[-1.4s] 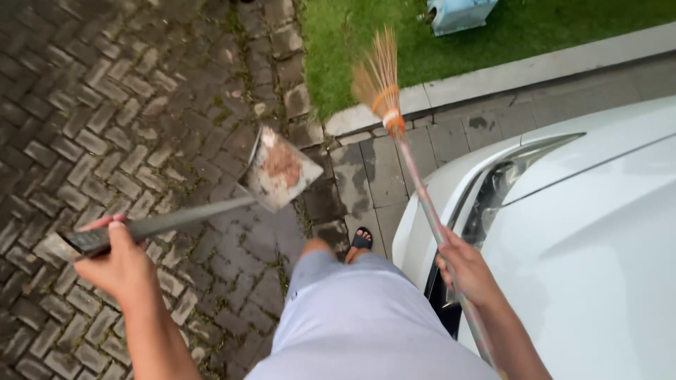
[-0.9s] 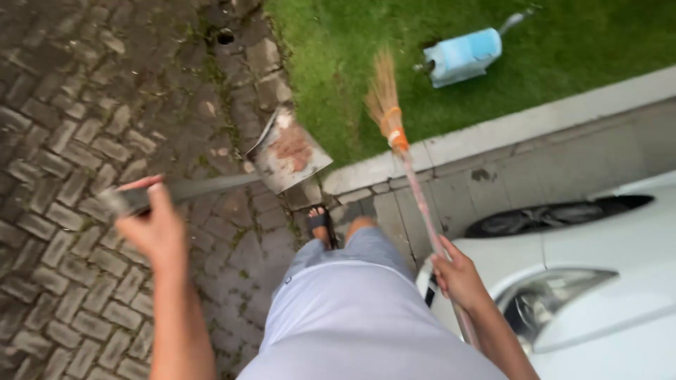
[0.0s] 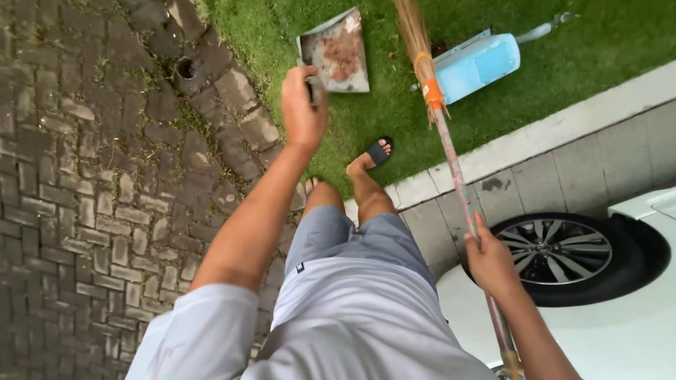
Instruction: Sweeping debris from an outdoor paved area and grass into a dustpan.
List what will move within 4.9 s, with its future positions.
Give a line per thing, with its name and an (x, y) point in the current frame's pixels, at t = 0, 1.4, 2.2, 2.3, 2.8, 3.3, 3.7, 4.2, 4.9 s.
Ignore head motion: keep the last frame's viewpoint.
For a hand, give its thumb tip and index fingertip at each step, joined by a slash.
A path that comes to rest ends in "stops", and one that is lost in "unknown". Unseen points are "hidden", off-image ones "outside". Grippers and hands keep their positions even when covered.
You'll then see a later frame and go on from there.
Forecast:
long-handled metal dustpan: (334, 57) (313, 12) outside outside outside outside outside outside outside
straw broom with orange collar: (450, 154) (431, 106) (396, 98) (379, 113) (389, 89) (370, 48) (328, 81) (340, 85) outside
left hand: (321, 89)/(314, 72) (308, 40)/(303, 12) (281, 21)/(270, 8) (292, 33)/(280, 14) (286, 32)/(272, 11) outside (225, 14)/outside (207, 14)/outside outside
right hand: (469, 240)/(477, 216) (428, 188)/(445, 168) (404, 159)/(416, 141) (392, 177)/(401, 158) (386, 148)/(402, 132) (383, 112)/(396, 85) (368, 163)/(375, 135) (378, 160)/(384, 133) (294, 56)/(303, 28)

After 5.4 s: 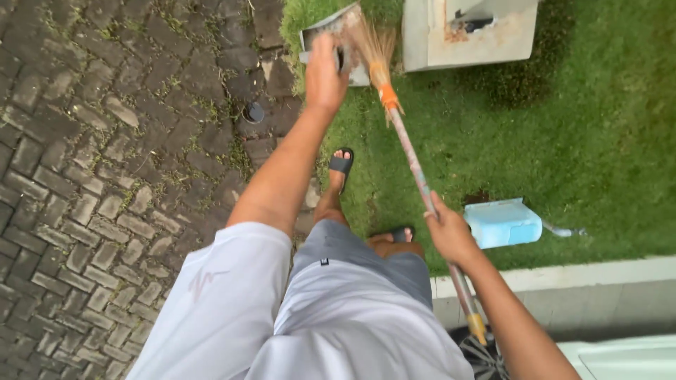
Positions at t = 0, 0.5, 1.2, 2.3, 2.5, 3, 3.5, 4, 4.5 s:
long-handled metal dustpan: (340, 42) (346, 37) (312, 37) (340, 44) (366, 65) (491, 164) (538, 217) (529, 228) (592, 268)
straw broom with orange collar: (413, 160) (423, 144) (437, 111) (434, 202) (466, 261) (556, 318) (596, 319) (557, 348) (602, 339)
left hand: (346, 57)/(338, 46) (327, 43)/(328, 17) (298, 33)/(289, 16) (266, 33)/(261, 22) (267, 53)/(264, 39) (420, 147)/(424, 138) (492, 212)/(495, 206) (509, 211)/(509, 211) (600, 226)/(606, 219)
right hand: (430, 215)/(434, 191) (437, 197)/(442, 174) (455, 169)/(461, 142) (459, 280)/(458, 247) (489, 376)/(479, 344) outside (577, 359)/(577, 342) outside/(542, 374) outside

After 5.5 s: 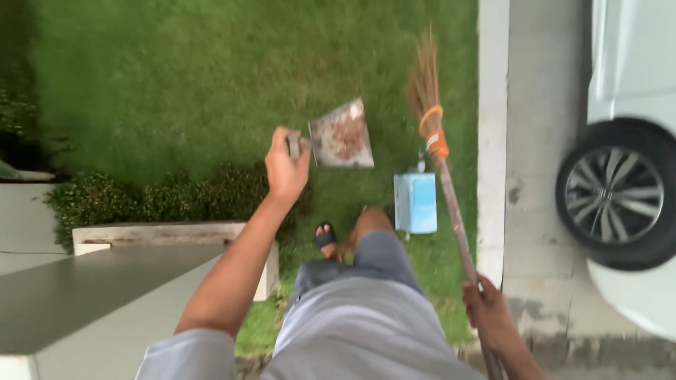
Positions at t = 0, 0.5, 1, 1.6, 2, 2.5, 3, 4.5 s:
long-handled metal dustpan: (339, 137) (360, 77) (361, 42) (355, 22) (357, 25) (367, 18) (401, 39) (454, 65)
straw broom with orange collar: (452, 206) (474, 208) (474, 199) (401, 108) (431, 107) (446, 121) (446, 150) (476, 153)
left hand: (302, 147)/(297, 137) (368, 76)/(358, 67) (358, 75)/(358, 55) (354, 57)/(361, 33) (355, 47)/(356, 24) (362, 34)/(362, 12) (393, 55)/(394, 34) (441, 63)/(446, 45)
right hand: (469, 287)/(469, 273) (491, 267)/(485, 254) (492, 231)/(486, 229) (412, 130)/(415, 130) (426, 133)/(434, 132) (445, 156)/(454, 152) (450, 175)/(453, 170) (479, 199)/(472, 196)

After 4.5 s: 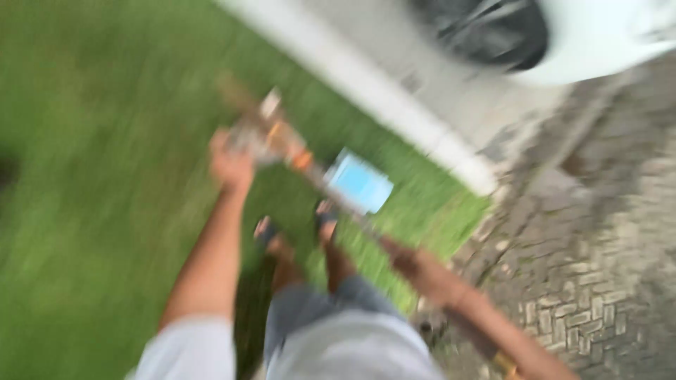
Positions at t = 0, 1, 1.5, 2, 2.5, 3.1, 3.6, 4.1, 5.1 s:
long-handled metal dustpan: (260, 133) (204, 146) (175, 153) (37, 170) outside outside outside outside outside
straw broom with orange collar: (357, 217) (370, 175) (302, 163) (262, 140) (120, 23) outside outside outside outside
right hand: (397, 262)/(390, 258) (399, 243)/(392, 214) (356, 221)/(359, 214) (298, 180)/(305, 167) (191, 67)/(192, 56) outside outside outside unknown

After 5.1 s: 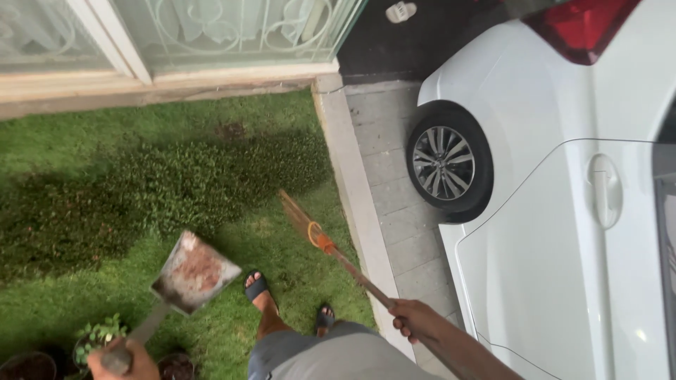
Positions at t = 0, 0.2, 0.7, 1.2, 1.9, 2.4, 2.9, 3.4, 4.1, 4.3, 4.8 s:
long-handled metal dustpan: (193, 275) (196, 267) (256, 292) (283, 341) outside outside outside outside outside outside outside
straw broom with orange collar: (365, 283) (372, 278) (403, 264) (407, 259) (385, 322) (394, 336) (304, 296) (359, 302) (356, 299) (359, 315) (359, 307)
left hand: (128, 346)/(119, 347) (146, 337)/(133, 335) (227, 365)/(221, 362) outside outside outside outside outside outside outside outside
right hand: (395, 311)/(385, 305) (407, 301)/(398, 299) (436, 276)/(426, 267) (440, 276)/(426, 264) (425, 343)/(413, 322) (446, 351)/(427, 330) (344, 299)/(326, 283) (401, 290)/(383, 281) (397, 293)/(377, 282) (387, 311)/(372, 298) (409, 293)/(387, 283)

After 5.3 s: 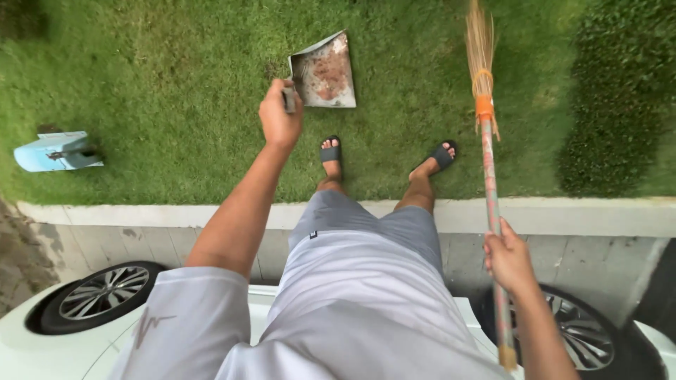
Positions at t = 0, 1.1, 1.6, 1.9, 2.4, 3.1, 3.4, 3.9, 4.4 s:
long-handled metal dustpan: (322, 74) (271, 68) (236, 87) (179, 79) outside outside outside outside outside
straw broom with orange collar: (490, 177) (357, 187) (406, 178) (352, 157) (215, 99) (168, 95) (135, 50) outside outside
left hand: (296, 97)/(292, 86) (272, 94)/(263, 72) (187, 108)/(181, 102) (113, 94)/(107, 87) (98, 29)/(74, 12) (84, 19)/(61, 3) outside outside outside
right hand: (489, 236)/(496, 215) (377, 239)/(379, 215) (430, 241)/(427, 216) (373, 215)/(379, 189) (220, 136)/(233, 123) (177, 124)/(193, 109) (165, 126)/(183, 103) outside outside

